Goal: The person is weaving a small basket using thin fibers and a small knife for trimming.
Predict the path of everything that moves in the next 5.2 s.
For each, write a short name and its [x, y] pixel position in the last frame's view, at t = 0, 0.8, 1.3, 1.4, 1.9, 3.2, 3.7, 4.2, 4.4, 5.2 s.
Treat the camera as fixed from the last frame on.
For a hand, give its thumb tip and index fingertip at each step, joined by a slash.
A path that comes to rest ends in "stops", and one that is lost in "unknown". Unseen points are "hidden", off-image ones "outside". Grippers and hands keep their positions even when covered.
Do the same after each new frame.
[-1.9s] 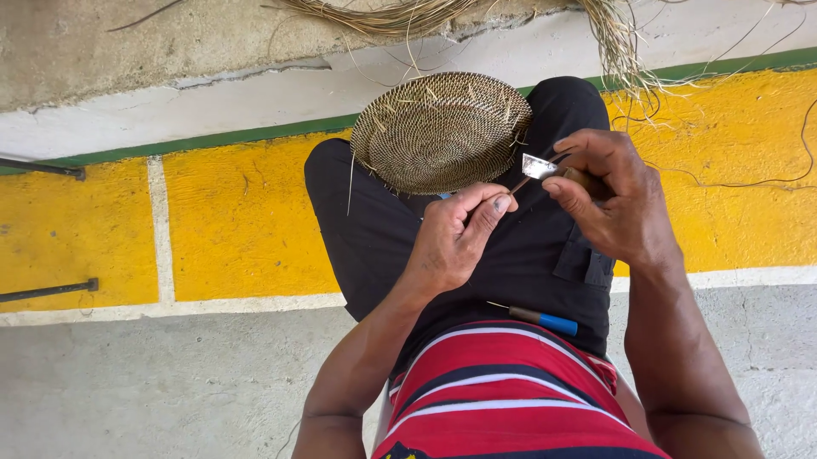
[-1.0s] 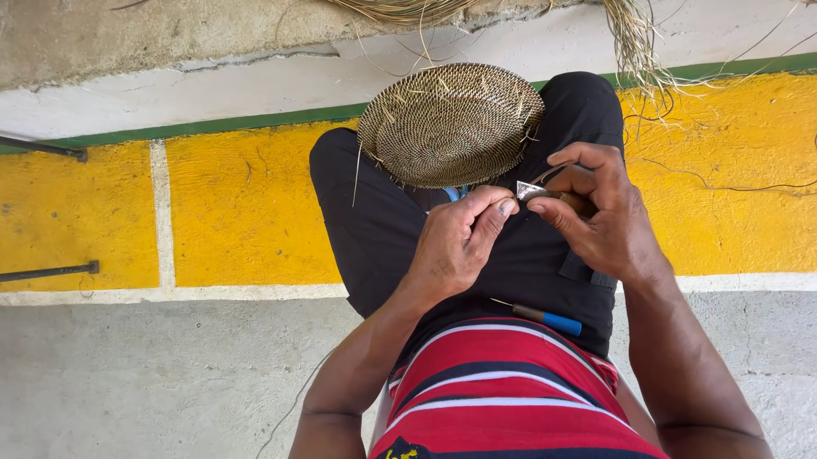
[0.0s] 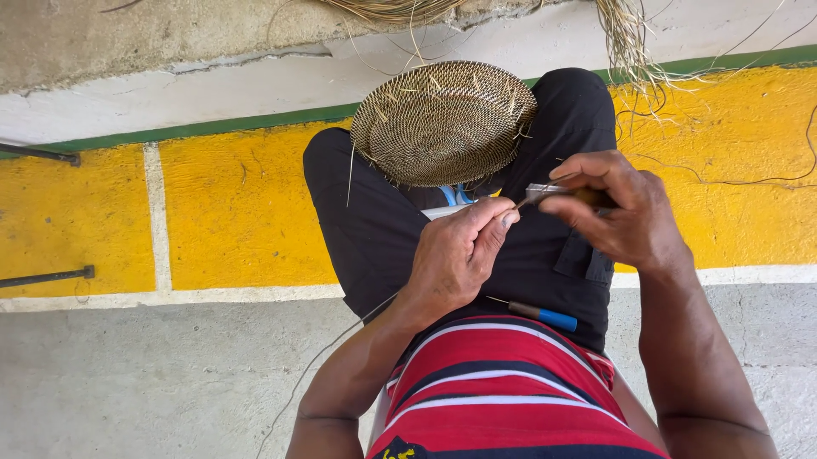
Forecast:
small wooden-handled knife: [571, 195] [557, 203] [580, 201] [581, 201] [669, 148] [587, 202] [553, 194] [626, 155] [734, 112] [550, 193]
long dark fiber strand: [518, 205] [511, 214] [518, 220] [518, 220] [492, 201] [517, 220] [508, 210] [497, 211] [473, 201] [509, 204]
left hand: [507, 219]/[509, 208] [504, 224]/[506, 216] [509, 233]/[510, 224] [510, 234]/[511, 225] [479, 217]/[480, 204] [504, 234]/[505, 222] [499, 224]/[499, 212] [478, 226]/[481, 213] [455, 214]/[457, 204] [502, 216]/[504, 205]
right hand: [567, 193]/[588, 162] [532, 216]/[552, 180] [555, 217]/[574, 183] [558, 219]/[574, 185] [674, 157]/[689, 132] [569, 219]/[557, 184] [542, 207]/[561, 176] [649, 167]/[649, 135] [730, 123]/[731, 101] [532, 205]/[549, 173]

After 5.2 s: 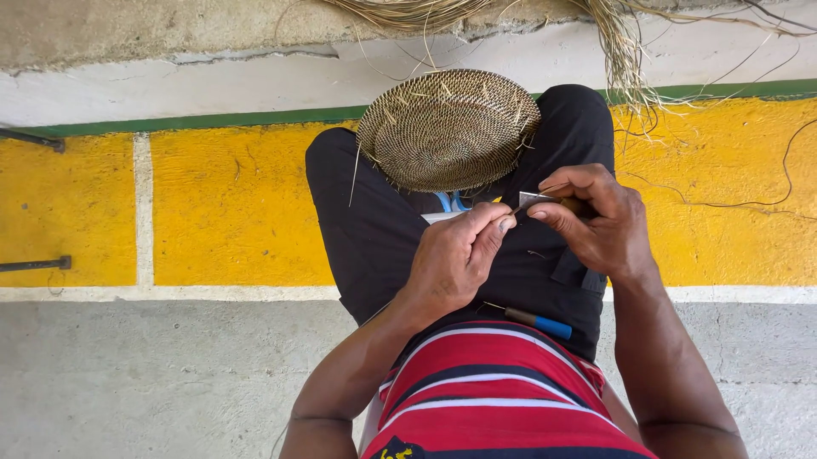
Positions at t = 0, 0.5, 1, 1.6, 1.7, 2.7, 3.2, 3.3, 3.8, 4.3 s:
oval woven basket: [448, 130] [448, 130] [448, 130] [448, 130] [448, 130] [434, 139] [442, 164] [446, 162] [448, 176] [452, 181]
small wooden-handled knife: [557, 201] [582, 198] [696, 130] [538, 34] [520, 31] outside stops
long dark fiber strand: [514, 212] [525, 217] [496, 204] [484, 192] [470, 190] [279, 245] [223, 201] [224, 197] [224, 170] [232, 172]
left hand: [508, 222]/[510, 212] [517, 228]/[519, 221] [484, 216]/[488, 210] [465, 212]/[477, 195] [455, 210]/[468, 195] [405, 175]/[415, 159] [410, 151]/[428, 122] [415, 160]/[432, 135] [419, 178]/[430, 156] [422, 184]/[433, 162]
right hand: [535, 214]/[554, 183] [555, 208]/[560, 184] [708, 127]/[714, 119] [530, 44]/[535, 20] [519, 43]/[523, 26] [458, 106]/[452, 92] [482, 158]/[461, 141] [486, 157]/[469, 140] [483, 173]/[468, 153] [483, 180]/[468, 161]

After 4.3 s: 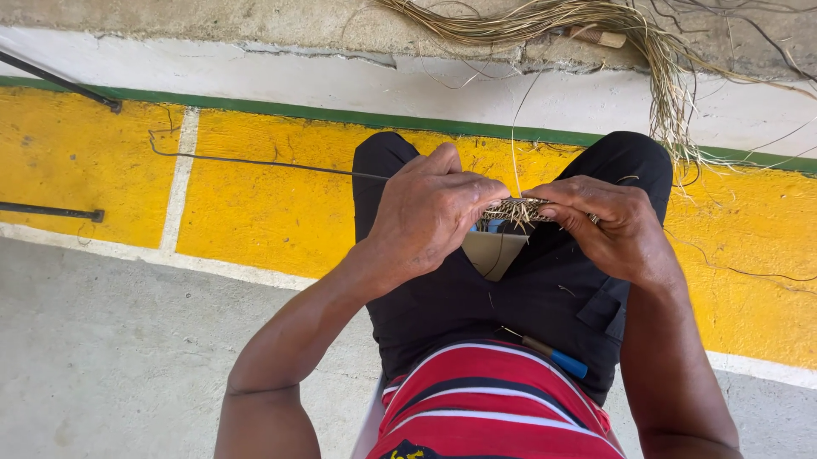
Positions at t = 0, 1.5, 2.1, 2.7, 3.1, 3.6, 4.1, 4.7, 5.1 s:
oval woven basket: [511, 210] [514, 201] [514, 206] [512, 193] [508, 184] [505, 170] stops
long dark fiber strand: [313, 168] [329, 161] [317, 175] [321, 168] [321, 160] [316, 127] stops
left hand: [489, 211]/[505, 192] [516, 197]/[515, 174] [518, 202]/[514, 185] [520, 185]/[518, 168] [516, 171]/[513, 163] [511, 124]/[515, 120] [506, 127]/[516, 121] [511, 135]/[530, 106] [506, 142]/[530, 114]
right hand: [544, 216]/[534, 195] [534, 200]/[537, 177] [535, 200]/[536, 187] [528, 148]/[516, 146] [592, 113]/[594, 114] [560, 169]/[569, 150] [548, 137]/[560, 136] [539, 142]/[542, 141] [533, 146]/[540, 139]

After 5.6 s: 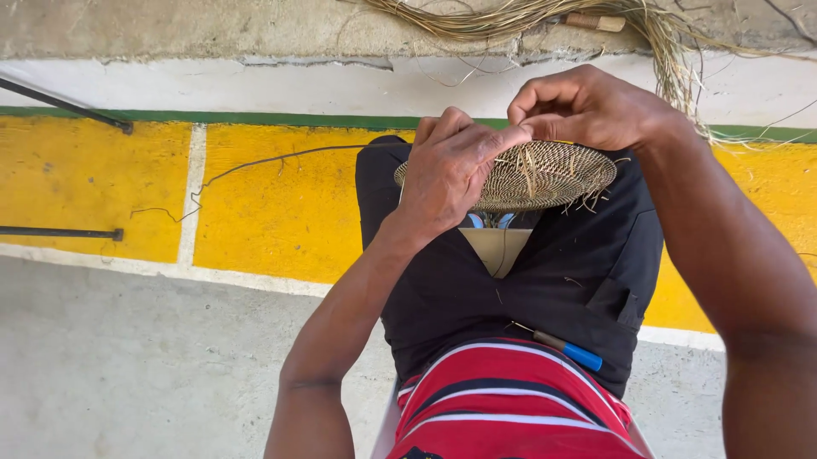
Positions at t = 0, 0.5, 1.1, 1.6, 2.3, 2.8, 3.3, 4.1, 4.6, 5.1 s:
long dark fiber strand: [319, 149] [325, 149] [323, 150] [309, 154] [297, 160] [303, 161] [317, 158] [310, 148] [300, 161] [296, 160]
left hand: [498, 158]/[528, 130] [504, 147]/[512, 130] [499, 148]/[509, 129] [494, 149]/[511, 125] [494, 151]/[511, 125] [495, 157]/[516, 134] [496, 162]/[523, 141] [499, 155]/[503, 143] [488, 156]/[508, 136] [489, 154]/[510, 135]
right hand: [524, 133]/[513, 126] [512, 106]/[503, 108] [490, 56]/[530, 79] [579, 112]/[583, 109] [516, 151]/[523, 148] [535, 157]/[524, 137] [544, 92]/[531, 92] [498, 84]/[528, 105] [534, 176]/[535, 154] [524, 148]/[532, 142]

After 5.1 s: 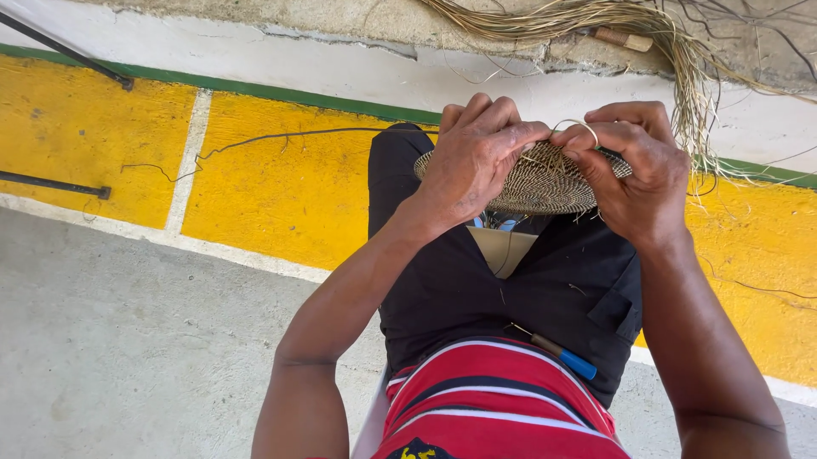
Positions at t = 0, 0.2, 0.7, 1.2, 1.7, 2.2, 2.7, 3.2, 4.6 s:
oval woven basket: [525, 179] [525, 179] [524, 178] [523, 179] [529, 176] [536, 182] [542, 192] stops
long dark fiber strand: [325, 130] [326, 134] [325, 131] [325, 132] [337, 128] [345, 139] [347, 147] [347, 152] [333, 154]
blue-handled awl: [562, 354] [562, 354] [562, 354] [562, 354] [548, 349] [590, 228] [582, 213] [580, 219] [571, 203]
left hand: [522, 152]/[548, 135] [523, 152]/[550, 133] [525, 149]/[550, 130] [524, 148]/[550, 129] [536, 141]/[556, 129] [541, 162]/[564, 147] [554, 178]/[568, 157] [546, 181]/[567, 158] [540, 179]/[562, 149]
right hand: [562, 150]/[572, 146] [557, 153]/[569, 147] [551, 150]/[560, 142] [551, 152]/[558, 142] [555, 355]/[552, 332] [584, 239]/[586, 203] [570, 220]/[575, 183] [574, 225]/[572, 182] [558, 210]/[563, 175]

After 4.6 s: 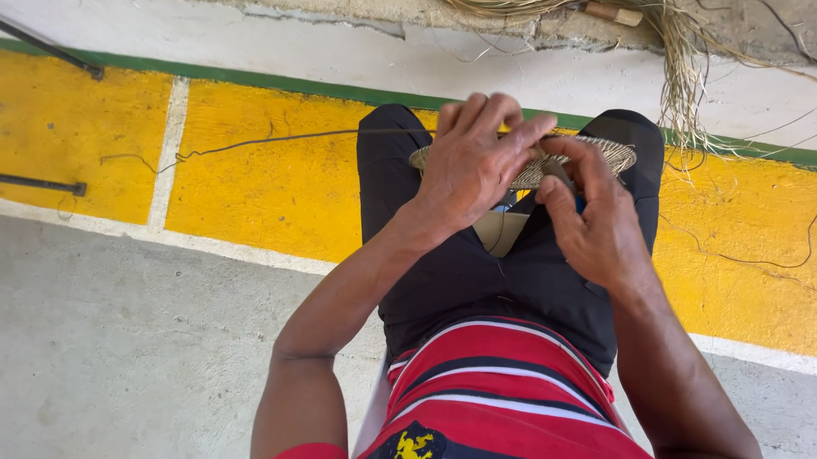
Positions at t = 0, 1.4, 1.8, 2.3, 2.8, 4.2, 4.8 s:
long dark fiber strand: [317, 134] [333, 120] [336, 128] [333, 128] [337, 128] [330, 127] [329, 128]
blue-handled awl: [559, 177] [581, 188] [576, 194] [573, 196] [574, 191] [563, 193] [556, 193]
left hand: [528, 155]/[550, 123] [550, 153]/[535, 126] [548, 163]/[530, 141] [546, 166]/[533, 137] [546, 166]/[535, 140] [539, 171]/[525, 127] [531, 167]/[517, 127]
right hand: [547, 185]/[551, 149] [568, 198]/[569, 155] [560, 200]/[562, 164] [557, 200]/[562, 164] [560, 197]/[562, 164] [552, 203]/[552, 160] [545, 202]/[547, 159]

